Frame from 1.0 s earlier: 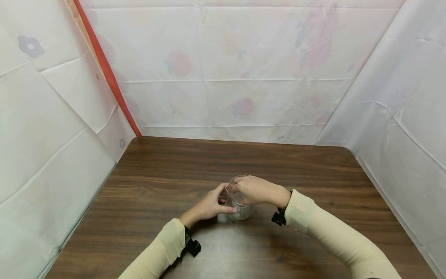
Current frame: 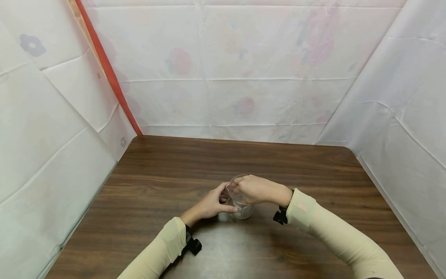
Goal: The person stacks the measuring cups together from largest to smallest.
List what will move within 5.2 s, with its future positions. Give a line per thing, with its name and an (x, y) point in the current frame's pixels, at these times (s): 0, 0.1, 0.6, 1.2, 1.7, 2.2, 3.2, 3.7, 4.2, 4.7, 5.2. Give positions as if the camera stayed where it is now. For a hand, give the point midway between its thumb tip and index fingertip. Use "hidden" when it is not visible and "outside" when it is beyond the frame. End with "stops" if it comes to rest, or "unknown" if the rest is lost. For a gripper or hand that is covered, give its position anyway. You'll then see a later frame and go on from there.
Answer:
right hand: (231, 201) (231, 201) (231, 201) (233, 199) (232, 198) (229, 195) (231, 187) (234, 182) (237, 175) (242, 168) (250, 163)

